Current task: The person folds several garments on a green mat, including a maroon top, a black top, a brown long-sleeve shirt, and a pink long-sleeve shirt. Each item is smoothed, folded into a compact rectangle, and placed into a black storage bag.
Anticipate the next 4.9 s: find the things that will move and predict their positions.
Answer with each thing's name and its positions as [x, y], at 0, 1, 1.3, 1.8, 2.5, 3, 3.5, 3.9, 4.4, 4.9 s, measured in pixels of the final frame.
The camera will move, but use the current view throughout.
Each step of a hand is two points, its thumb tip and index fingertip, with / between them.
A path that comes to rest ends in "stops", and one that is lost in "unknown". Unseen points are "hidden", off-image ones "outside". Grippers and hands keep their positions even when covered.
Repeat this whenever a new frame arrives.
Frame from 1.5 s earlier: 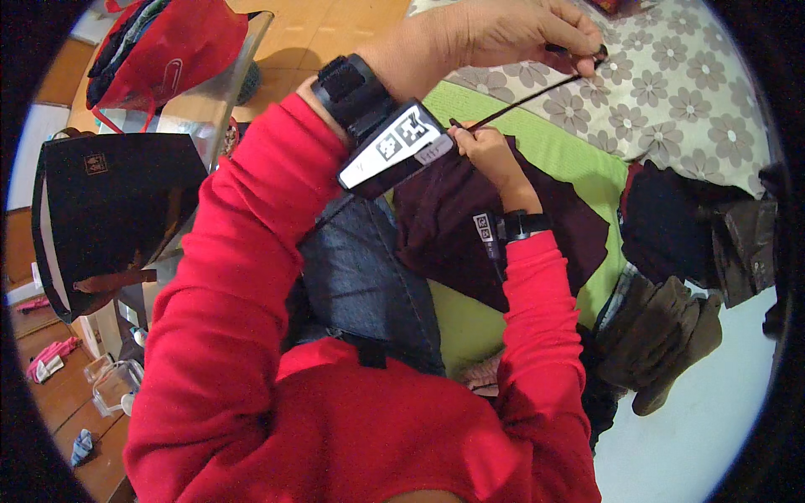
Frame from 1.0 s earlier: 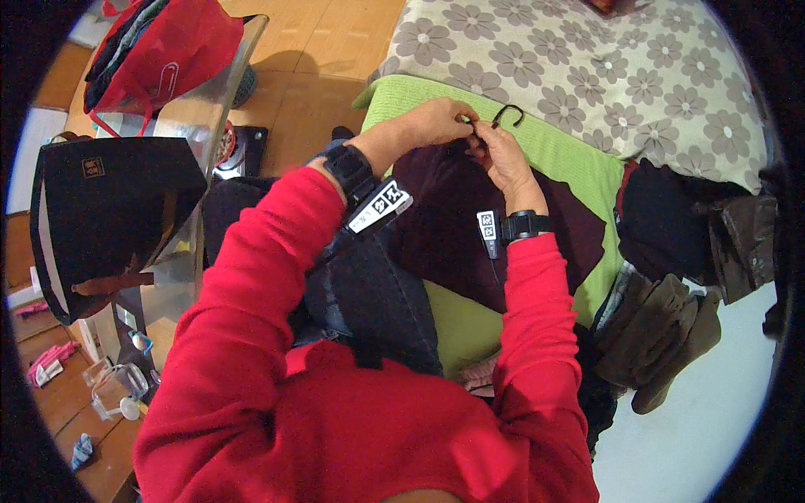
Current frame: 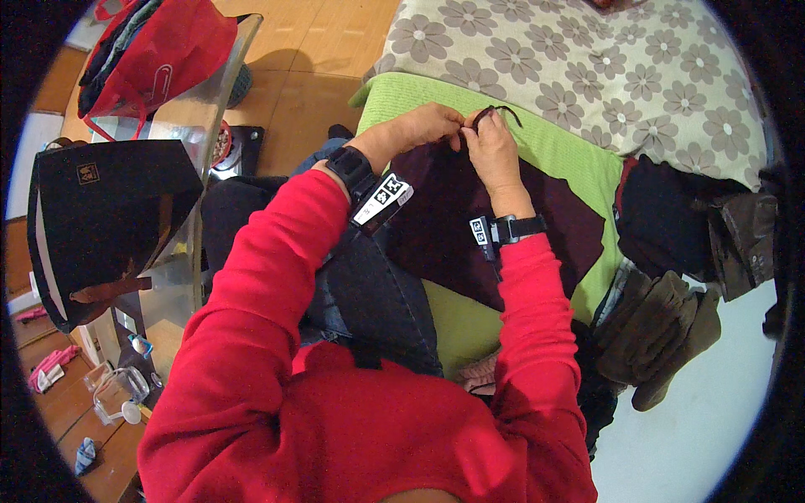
left hand: [461, 132]/[468, 135] [454, 127]/[459, 116] [456, 140]/[458, 134] [417, 84]/[424, 93] [490, 89]/[487, 83] [459, 121]/[464, 120] [464, 124]/[469, 129] [462, 113]/[467, 122] [460, 123]/[454, 118] [462, 113]/[461, 118]
right hand: [466, 129]/[473, 120] [476, 123]/[472, 122] [495, 113]/[487, 108] [464, 133]/[460, 129] [437, 126]/[434, 126] [459, 129]/[456, 131] [466, 122]/[472, 115] [469, 117]/[474, 109] [470, 116]/[470, 110] [478, 121]/[478, 110]

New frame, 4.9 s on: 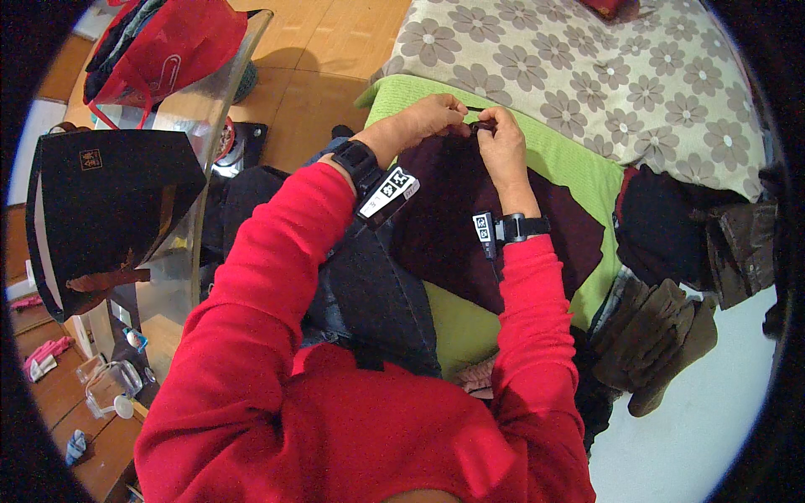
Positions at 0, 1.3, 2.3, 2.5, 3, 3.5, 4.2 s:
left hand: [468, 117]/[467, 122] [474, 146]/[476, 148] [475, 134]/[475, 136] [462, 123]/[461, 120] [435, 107]/[438, 111] [505, 95]/[503, 101] [471, 141]/[471, 136]
right hand: [484, 126]/[484, 115] [489, 129]/[485, 122] [476, 122]/[482, 119] [474, 128]/[475, 125] [515, 134]/[506, 133] [452, 125]/[447, 134] [475, 129]/[471, 133]

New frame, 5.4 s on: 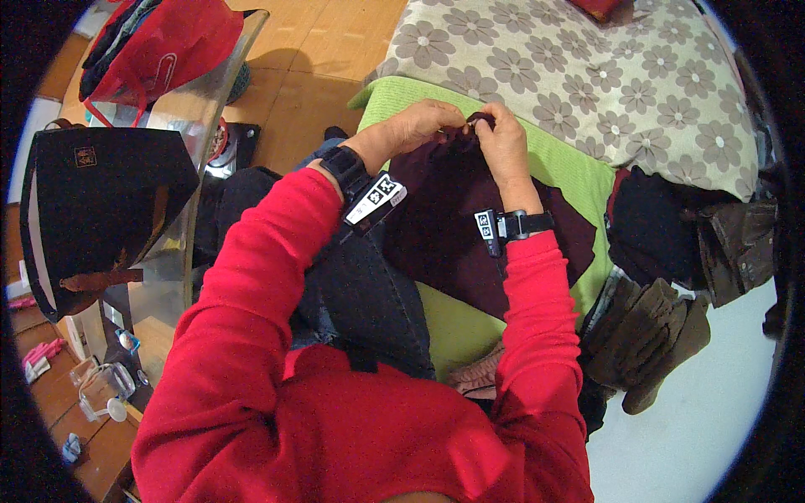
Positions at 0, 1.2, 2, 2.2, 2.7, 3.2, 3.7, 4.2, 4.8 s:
maroon top with neck ties: [473, 216] [476, 217] [475, 217] [475, 218] [469, 221] [501, 225] [478, 219] [481, 226] [488, 229]
left hand: [464, 121]/[465, 127] [426, 78]/[425, 82] [436, 105]/[438, 102] [436, 120]/[437, 116] [427, 103]/[432, 92] [431, 105]/[438, 93] [401, 132]/[390, 133] [418, 209]/[397, 199] [431, 163]/[407, 150]
right hand: [479, 119]/[483, 113] [487, 140]/[475, 139] [505, 142]/[494, 133] [507, 140]/[492, 137] [483, 149]/[472, 159] [467, 162]/[457, 172] [548, 168]/[564, 150] [552, 289]/[566, 286] [567, 272]/[582, 272]

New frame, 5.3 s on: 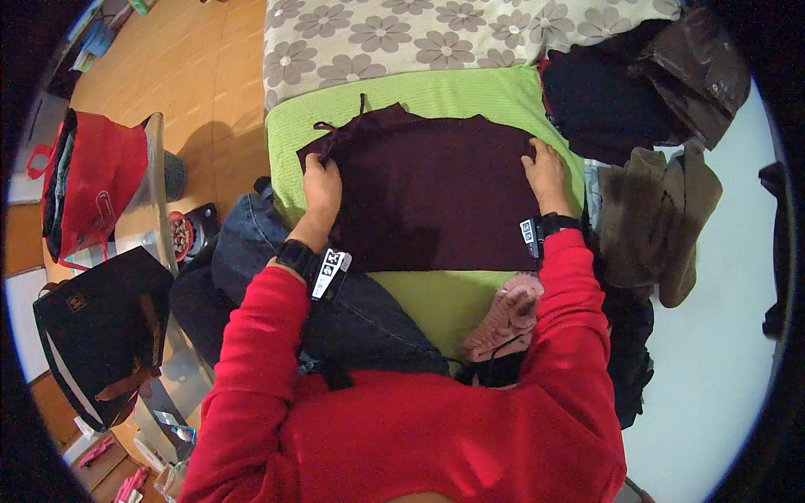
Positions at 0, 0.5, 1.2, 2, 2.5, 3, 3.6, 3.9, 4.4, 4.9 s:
left hand: [331, 158]/[322, 155] [337, 159]/[316, 161] [337, 241]/[323, 241] [319, 180]/[315, 181] [333, 180]/[317, 184] [333, 184]/[320, 190] [344, 216]/[330, 219] [334, 224]/[321, 224] [339, 238]/[322, 233] [336, 229]/[338, 214]
right hand: [527, 157]/[533, 140] [522, 147]/[536, 124] [527, 224]/[546, 208] [527, 221]/[543, 214] [543, 198]/[558, 192] [525, 207]/[540, 205] [521, 218]/[533, 214] [538, 229]/[546, 222] [528, 241]/[545, 234] [542, 214]/[536, 207]

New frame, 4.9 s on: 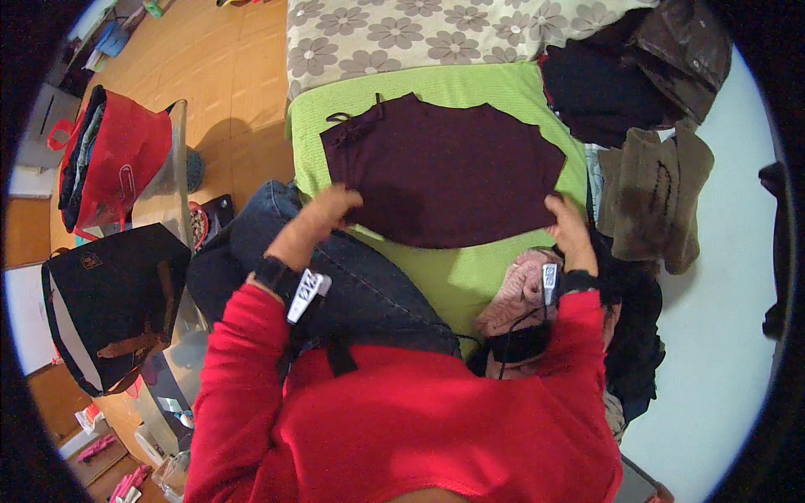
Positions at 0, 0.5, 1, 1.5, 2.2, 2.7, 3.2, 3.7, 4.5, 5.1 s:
maroon top with neck ties: [443, 171] [466, 10] [441, 130] [433, 162] [439, 116] [440, 117] [439, 116] [440, 142] [437, 142] [377, 131]
left hand: [354, 213]/[356, 199] [306, 1]/outside [347, 167]/[342, 168] [329, 202]/[327, 209] [346, 99]/[352, 102] [332, 136]/[311, 132] [342, 132]/[347, 115] [340, 105]/[342, 106] [349, 141]/[355, 142] [343, 128]/[359, 131]
right hand: [549, 198]/[543, 193] [623, 63]/[616, 58] [529, 195]/[530, 195] [544, 222]/[544, 220] [534, 128]/[531, 126] [548, 186]/[561, 174] [540, 154]/[536, 139] [570, 143]/[560, 137] [522, 124]/[515, 112] [415, 146]/[420, 127]

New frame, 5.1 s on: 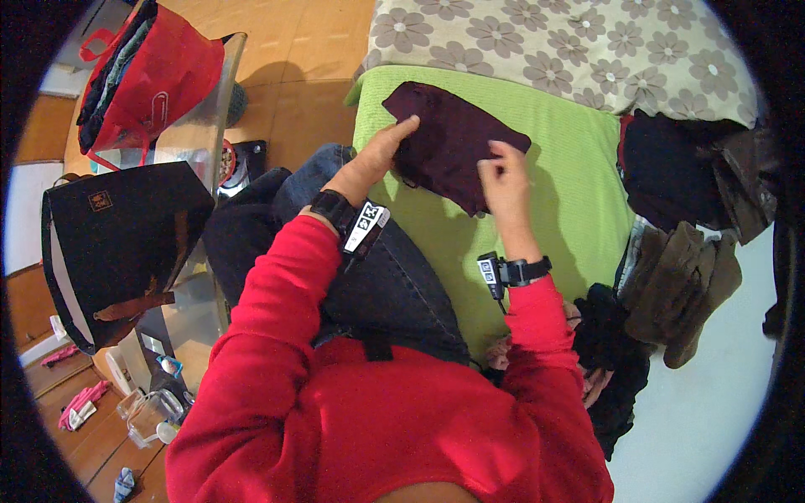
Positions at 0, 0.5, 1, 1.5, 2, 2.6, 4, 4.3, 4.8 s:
maroon top with neck ties: [455, 142] [435, 127] hidden [80, 94] [55, 141] stops
black garment: [604, 324] [604, 324] [604, 324] [604, 324] [604, 324] [604, 324] [475, 326] [483, 267] [531, 210]
left hand: [413, 120]/[426, 126] [404, 127]/[406, 121] [253, 242]/[231, 227] [253, 252]/[234, 241] [249, 245]/[231, 231] [263, 158]/[258, 134] [456, 236]/[452, 233] [444, 272]/[440, 258] [433, 204]/[446, 185]
right hand: [483, 166]/[494, 148] [502, 129]/[486, 120] outside [123, 49]/[134, 44] [150, 67]/[156, 40] [537, 347]/[539, 330] [447, 380]/[440, 367] [531, 271]/[536, 248] [600, 265]/[605, 252]

